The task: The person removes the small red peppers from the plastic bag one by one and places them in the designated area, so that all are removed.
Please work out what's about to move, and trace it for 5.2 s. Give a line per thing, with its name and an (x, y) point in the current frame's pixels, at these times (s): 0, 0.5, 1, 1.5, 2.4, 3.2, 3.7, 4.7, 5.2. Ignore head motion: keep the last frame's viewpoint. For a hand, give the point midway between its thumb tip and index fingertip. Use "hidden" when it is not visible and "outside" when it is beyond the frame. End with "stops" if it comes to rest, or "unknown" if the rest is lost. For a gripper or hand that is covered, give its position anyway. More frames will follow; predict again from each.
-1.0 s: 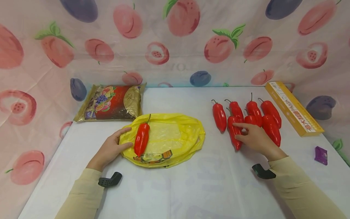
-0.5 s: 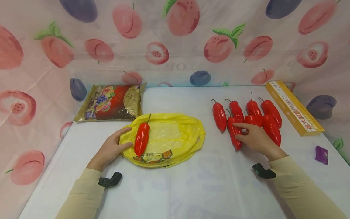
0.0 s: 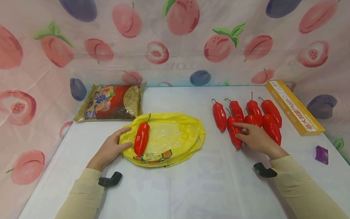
small red pepper: (142, 139) (142, 139) (142, 139) (142, 139) (142, 139) (142, 139) (143, 140) (145, 142) (150, 140)
right hand: (234, 131) (234, 131) (235, 132) (237, 128) (181, 127) (153, 131) (145, 132) (142, 134) (146, 133)

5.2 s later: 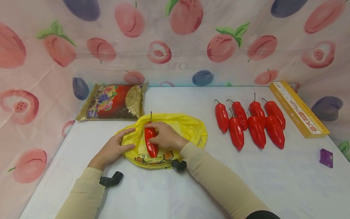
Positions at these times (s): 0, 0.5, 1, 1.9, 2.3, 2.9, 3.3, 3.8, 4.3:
small red pepper: (151, 140) (163, 128) (187, 122) (210, 130) (211, 133) (212, 135) (213, 134) (213, 134) (217, 134)
yellow plastic bag: (165, 141) (164, 141) (162, 142) (155, 148) (154, 148) (154, 149) (154, 149) (155, 149) (158, 149)
left hand: (137, 136) (137, 136) (134, 136) (125, 139) (124, 138) (124, 138) (125, 138) (126, 138) (128, 138)
right hand: (147, 133) (160, 121) (185, 113) (209, 122) (209, 125) (210, 128) (212, 127) (208, 127) (211, 127)

